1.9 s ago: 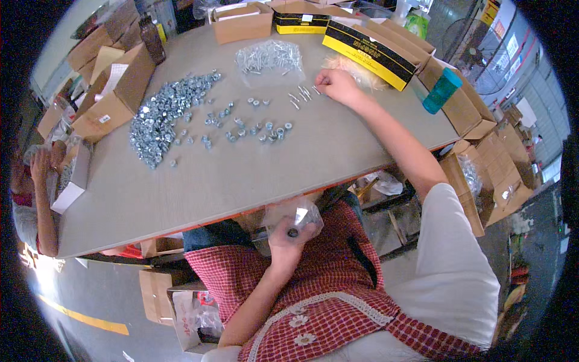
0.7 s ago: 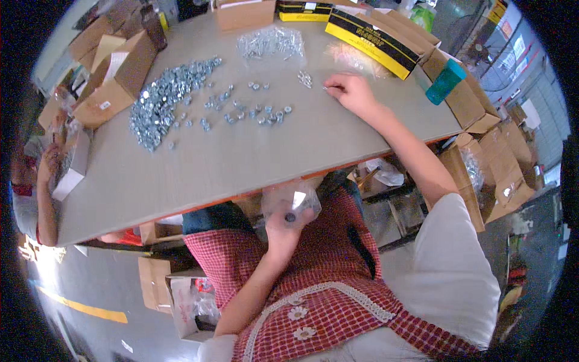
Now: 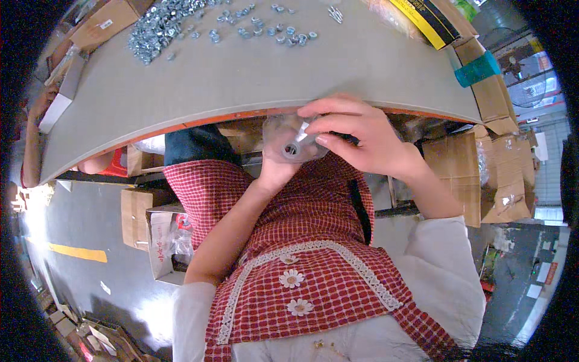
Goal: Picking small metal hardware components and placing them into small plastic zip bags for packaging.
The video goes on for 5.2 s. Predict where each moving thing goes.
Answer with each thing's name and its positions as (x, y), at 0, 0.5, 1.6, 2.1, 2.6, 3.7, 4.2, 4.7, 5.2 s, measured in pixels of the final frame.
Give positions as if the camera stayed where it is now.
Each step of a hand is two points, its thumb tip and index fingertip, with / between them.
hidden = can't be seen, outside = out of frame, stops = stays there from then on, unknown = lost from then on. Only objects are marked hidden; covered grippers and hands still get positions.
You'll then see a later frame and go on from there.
small clear zip bag: hidden (248, 201) (273, 175) (277, 169) (268, 173) (481, 140) hidden hidden hidden
small clear zip bag: hidden hidden hidden hidden hidden hidden (392, 26) (307, 96) (292, 159)
left hand: (312, 149)/(305, 138) (277, 215)/(276, 186) (256, 153)/(253, 153) (255, 148)/(256, 141) (242, 155)/(240, 154) (254, 57)/(254, 50) (251, 65)/(253, 62) (292, 82)/(301, 86) (279, 136)/(272, 139)
right hand: (324, 138)/(315, 130) (271, 196)/(266, 190) (281, 156)/(276, 139) (279, 154)/(278, 140) (289, 174)/(297, 162) (490, 142)/(487, 137) (393, 32)/(397, 35) (338, 102)/(332, 76) (304, 155)/(304, 152)

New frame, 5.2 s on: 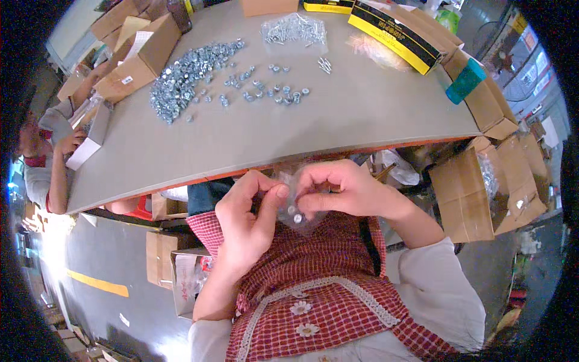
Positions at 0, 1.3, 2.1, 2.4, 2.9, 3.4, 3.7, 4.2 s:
small clear zip bag: (293, 205) (285, 227) (270, 159) (254, 203) hidden hidden hidden hidden
bunch of round metal nuts: (295, 97) (295, 97) (295, 97) (295, 97) (293, 109) (296, 113) (293, 114) (303, 198)
left hand: (281, 187)/(276, 190) (280, 203)/(279, 205) (234, 182)/(218, 163) (260, 204)/(253, 196) (310, 200)/(300, 190) (321, 205)/(311, 193) (322, 200)/(311, 189) (323, 199)/(311, 189)
right hand: (302, 200)/(304, 198) (308, 236)/(309, 229) (320, 210)/(295, 186) (300, 168)/(278, 161) (325, 120)/(298, 101) (311, 117)/(281, 101) (311, 114)/(276, 103) (328, 118)/(309, 114)

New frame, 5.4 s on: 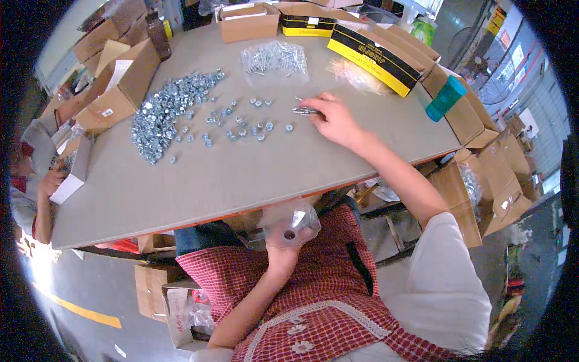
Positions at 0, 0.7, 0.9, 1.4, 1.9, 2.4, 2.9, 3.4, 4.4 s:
small clear zip bag: hidden hidden hidden hidden hidden hidden (241, 264) (237, 279) (229, 305)
bunch of silver screws: (305, 110) (310, 136) (301, 185) (283, 236) hidden hidden hidden hidden hidden
left hand: (309, 231)/(298, 224) (306, 234)/(297, 225) (308, 229)/(296, 225) (303, 226)/(296, 214) (312, 228)/(301, 213) (282, 275)/(273, 266) (232, 254)/(229, 245) (239, 261)/(234, 255) (216, 295)/(212, 291)
right hand: (313, 117)/(304, 106) (322, 137)/(308, 130) (317, 177)/(303, 173) (314, 242)/(287, 225) (318, 243)/(291, 229) (274, 289)/(265, 279) (243, 256)/(246, 254) (237, 268)/(239, 258) (222, 299)/(219, 288)

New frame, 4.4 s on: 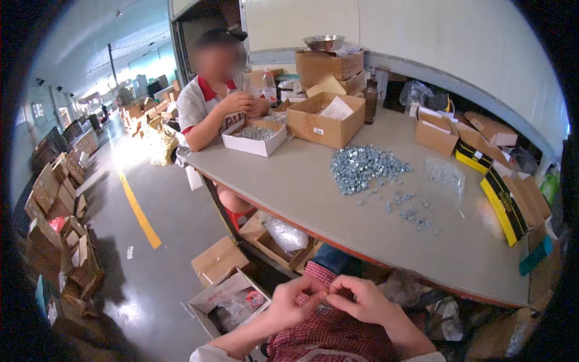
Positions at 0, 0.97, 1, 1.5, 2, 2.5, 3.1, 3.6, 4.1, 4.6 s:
small clear zip bag: (325, 308) (407, 310) (416, 312) hidden hidden hidden hidden hidden hidden hidden
small clear zip bag: hidden hidden hidden hidden (487, 233) (422, 247) (387, 289) (380, 308) (378, 321) (372, 297)
left hand: (324, 296)/(322, 292) (389, 279)/(394, 279) (387, 273)/(391, 274) (391, 243)/(396, 233) (391, 253)/(398, 247) (417, 243)/(417, 246) (383, 279)/(383, 271) (382, 294)/(376, 293) (383, 304)/(378, 307) (363, 305)/(360, 303)
right hand: (329, 300)/(331, 293) (410, 314)/(405, 311) (416, 316)/(412, 314) (496, 300)/(499, 291) (488, 237)/(490, 239) (421, 268)/(429, 255) (394, 283)/(395, 285) (382, 298)/(385, 300) (382, 309)/(382, 310) (384, 303)/(390, 302)

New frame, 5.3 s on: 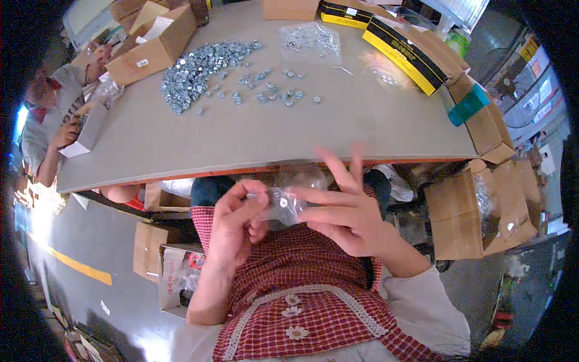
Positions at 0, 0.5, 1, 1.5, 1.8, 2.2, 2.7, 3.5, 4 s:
small clear zip bag: (280, 205) (267, 208) (267, 214) (268, 217) (268, 219) (259, 231) hidden hidden hidden
bunch of round metal nuts: hidden hidden (287, 105) (288, 117) (285, 119) (285, 119) (290, 115) hidden hidden
left hand: (262, 193)/(268, 190) (266, 199)/(265, 189) (312, 217)/(296, 201) (325, 221)/(313, 201) (294, 231)/(278, 214) (268, 222)/(260, 204) (316, 216)/(298, 202) (326, 209)/(311, 200) (326, 211)/(309, 207)
right hand: (315, 222)/(307, 212) (297, 224)/(278, 210) (298, 125)/(291, 98) (312, 139)/(279, 114) (315, 186)/(284, 173) (300, 240)/(273, 236) (297, 127)/(289, 105) (303, 88)/(318, 69) (297, 63)/(320, 52)

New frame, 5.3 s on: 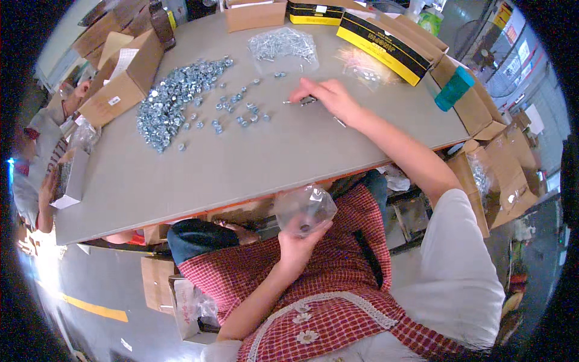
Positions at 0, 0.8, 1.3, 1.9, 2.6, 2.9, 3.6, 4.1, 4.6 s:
small clear zip bag: hidden hidden hidden (272, 217) (306, 232) (367, 213) hidden hidden hidden
small clear zip bag: hidden hidden hidden hidden hidden hidden (362, 74) (322, 143) (304, 208)
bunch of silver screws: (305, 100) (301, 222) hidden hidden hidden hidden hidden hidden hidden
left hand: (327, 225)/(316, 227) (319, 217)/(303, 203) (321, 223)/(311, 212) (278, 233)/(271, 219) (291, 221)/(290, 220) (323, 194)/(320, 195) (277, 161)/(280, 158) (309, 138)/(306, 134) (294, 197)/(291, 196)
right hand: (305, 84)/(293, 98) (319, 147)/(314, 193) (332, 227)/(303, 222) (286, 212)/(283, 205) (315, 223)/(313, 213) (382, 209)/(380, 214) (365, 78)/(371, 77) (347, 168)/(346, 159) (315, 197)/(314, 189)

